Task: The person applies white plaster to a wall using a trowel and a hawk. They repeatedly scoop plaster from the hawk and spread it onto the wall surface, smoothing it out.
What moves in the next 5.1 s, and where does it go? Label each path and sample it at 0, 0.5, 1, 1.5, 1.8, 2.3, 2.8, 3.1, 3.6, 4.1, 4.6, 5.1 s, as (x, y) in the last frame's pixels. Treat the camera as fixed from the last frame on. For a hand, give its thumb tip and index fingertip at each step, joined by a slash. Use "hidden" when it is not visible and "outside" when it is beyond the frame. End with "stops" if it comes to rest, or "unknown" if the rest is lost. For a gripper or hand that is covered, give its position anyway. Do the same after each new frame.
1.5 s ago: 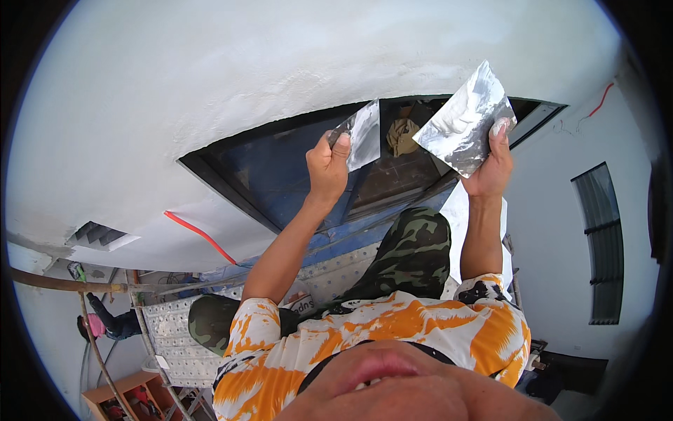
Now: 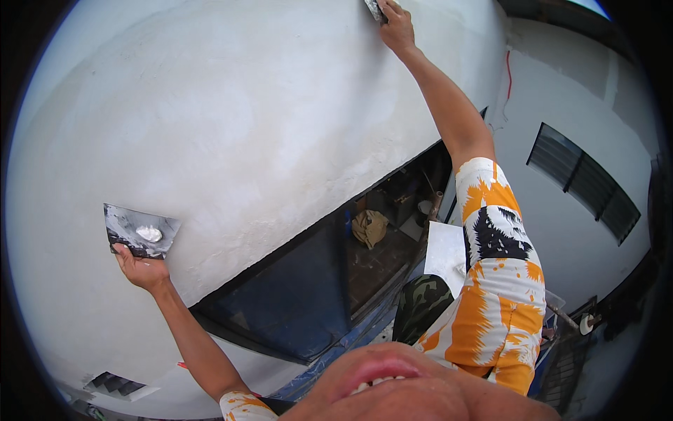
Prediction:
wide metal plastering blade (hawk): (140, 232) (138, 241) (133, 242) (132, 240) (128, 242) (122, 241) (116, 243) (118, 242) (123, 246) (131, 243) (134, 241) (256, 259)
small metal plastering blade (trowel): (374, 9) (391, 31) (399, 60) (406, 89) (404, 103) (401, 125) (387, 98) (393, 147) (391, 90) (385, 28) (386, 56) (391, 169)
left hand: (112, 243)/(114, 223) (112, 252)/(112, 236) (110, 252)/(109, 237) (110, 250)/(108, 235) (107, 250)/(108, 233) (104, 249)/(105, 233) (101, 251)/(99, 233) (102, 251)/(101, 232) (105, 252)/(105, 236) (110, 252)/(111, 234) (110, 250)/(111, 231) (237, 258)/(246, 248)
right hand: (388, 17)/outside (402, 46)/(390, 25) (405, 10)/(395, 1) (414, 101)/(405, 84) (402, 18)/(392, 10) (410, 133)/(402, 119) (397, 96)/(391, 83) (401, 157)/(396, 139) (388, 16)/(380, 4) (386, 22)/(378, 16) (398, 68)/(381, 48) (386, 183)/(388, 165)

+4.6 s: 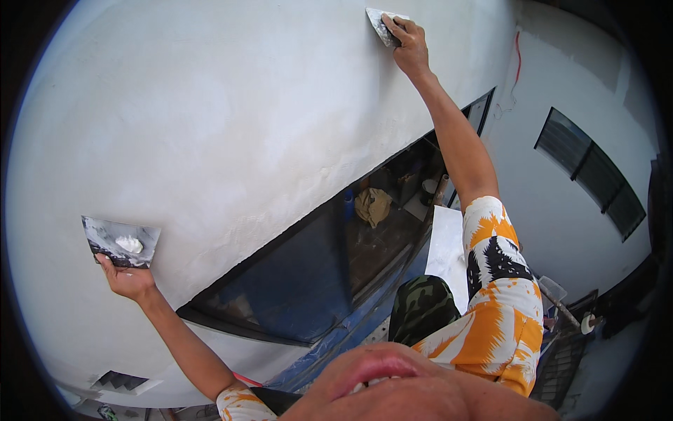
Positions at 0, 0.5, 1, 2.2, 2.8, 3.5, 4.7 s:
wide metal plastering blade (hawk): (121, 242) (243, 255) (269, 270) (255, 301) (258, 297) (260, 297) (350, 255)
small metal plastering blade (trowel): (386, 27) (392, 151) (400, 174) (386, 156) (381, 155) (358, 198) (384, 245)
left hand: (98, 255)/(99, 234) (224, 255)/(233, 244) (252, 267)/(262, 255) (238, 293)/(245, 277) (238, 290)/(246, 274) (240, 291)/(248, 273) (342, 275)/(352, 260)
right hand: (400, 41)/(380, 19) (387, 167)/(389, 147) (396, 181)/(394, 170) (393, 160)/(392, 150) (388, 157)/(387, 147) (367, 199)/(364, 191) (384, 233)/(367, 228)

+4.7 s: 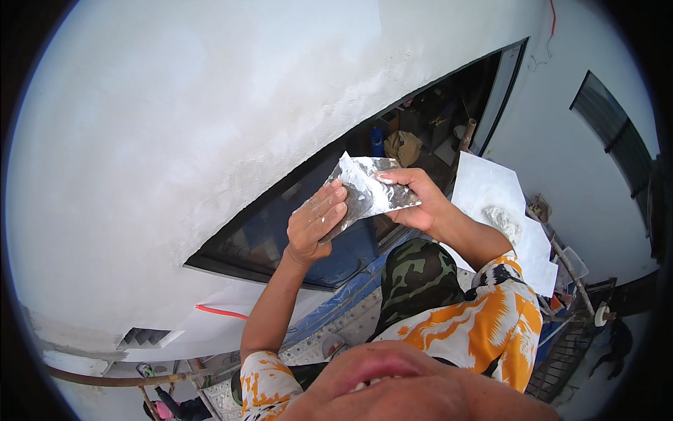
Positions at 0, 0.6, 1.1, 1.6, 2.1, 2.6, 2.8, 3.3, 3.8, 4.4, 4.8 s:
wide metal plastering blade (hawk): (343, 195) (172, 179) (176, 184) (177, 183) (177, 183) (176, 187) (175, 187) (168, 190) (165, 190) (162, 190) (159, 192)
small metal plastering blade (trowel): (383, 185) (390, 10) outside outside outside outside (382, 49) (389, 70) (395, 89) (384, 25) (407, 77)
left hand: (335, 216)/(343, 200) (153, 200)/(156, 191) (157, 205)/(156, 193) (158, 203)/(158, 190) (159, 205)/(159, 190) (152, 209)/(158, 199) (151, 208)/(159, 203) (147, 211)/(155, 207) (142, 210)/(153, 208) (140, 210)/(154, 211) (139, 208)/(148, 210)

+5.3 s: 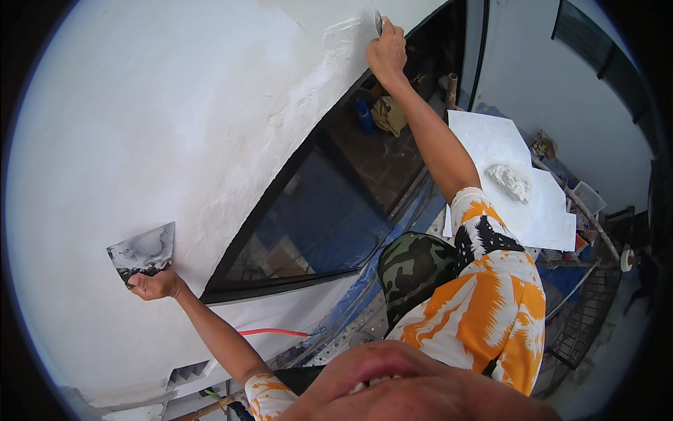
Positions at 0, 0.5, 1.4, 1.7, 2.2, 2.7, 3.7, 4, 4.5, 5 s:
wide metal plastering blade (hawk): (142, 252) (146, 253) (144, 257) (247, 223) (206, 232) (225, 241) (203, 239) (216, 223) (215, 206) (184, 237)
small metal plastering blade (trowel): (379, 24) (382, 50) (317, 73) (340, 148) (381, 37) (292, 83) (294, 26) (353, 76) (338, 143) outside
left hand: (128, 280)/(141, 271) (122, 278)/(124, 257) (123, 276)/(123, 257) (218, 227)/(227, 212) (171, 237)/(178, 213) (193, 245)/(198, 220) (167, 242)/(173, 219) (186, 227)/(192, 205) (186, 203)/(197, 184) (149, 247)/(153, 219)
right hand: (374, 47)/(376, 23) (382, 65)/(378, 39) (342, 88)/(331, 59) (342, 156)/(324, 135) (375, 48)/(377, 29) (308, 107)/(292, 77) (305, 36)/(284, 32) (369, 84)/(350, 69) (353, 151)/(341, 142) outside

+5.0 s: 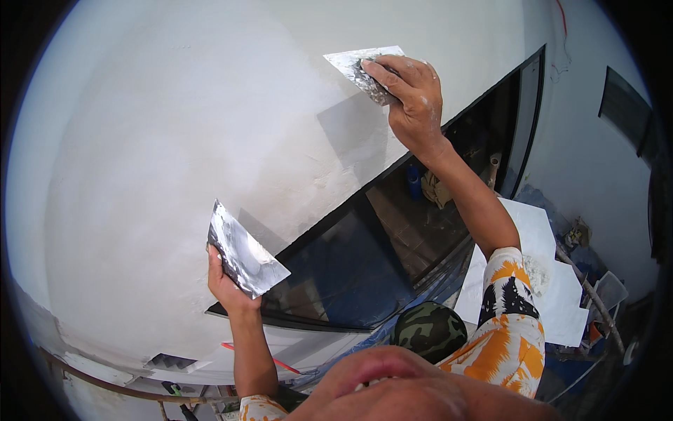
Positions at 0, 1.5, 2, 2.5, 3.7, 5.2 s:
wide metal plastering blade (hawk): (244, 254) (300, 236) (343, 239) (148, 219) (154, 224) (159, 224)
small metal plastering blade (trowel): (367, 73) (400, 231) (436, 196) (410, 104) (405, 92) (372, 134)
left hand: (211, 251)/(220, 230) (265, 241)/(274, 225) (322, 255)/(323, 247) (123, 232)/(126, 219) stops
right hand: (394, 85)/(366, 68) (405, 225)/(396, 221) (443, 191)/(434, 182) (420, 117)/(423, 99) (409, 114)/(409, 86) (378, 157)/(372, 128)

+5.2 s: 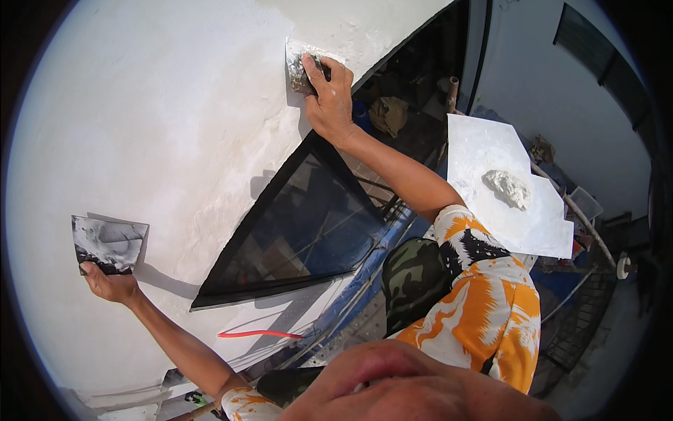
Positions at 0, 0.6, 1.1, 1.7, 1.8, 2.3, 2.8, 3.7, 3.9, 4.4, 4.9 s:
wide metal plastering blade (hawk): (109, 243) (259, 213) (286, 178) (227, 227) (247, 232) (289, 321) (274, 361) (282, 272) (303, 286) (306, 283) (297, 295)
small metal plastering blade (trowel): (308, 67) (309, 216) (352, 240) (504, 181) (483, 196) (389, 283) (366, 305) (368, 311) (372, 306) (519, 194) (522, 208)
left hand: (84, 266)/(81, 249) (249, 213)/(257, 200) (264, 179)/(276, 168) (207, 224)/(219, 203) (212, 226)/(229, 204) (233, 314)/(237, 292) (228, 362)/(253, 362) (235, 268)/(259, 276) (259, 272)/(275, 291) (275, 267)/(289, 277) (261, 272)/(272, 288)
right hand: (319, 92)/(306, 61) (338, 218)/(299, 218) (372, 254)/(331, 243) (504, 187)/(513, 176) (490, 197)/(498, 185) (376, 282)/(377, 281) (355, 307)/(357, 302) (353, 307)/(357, 306) (361, 302)/(367, 295) (522, 195)/(528, 181) (534, 218)/(525, 208)

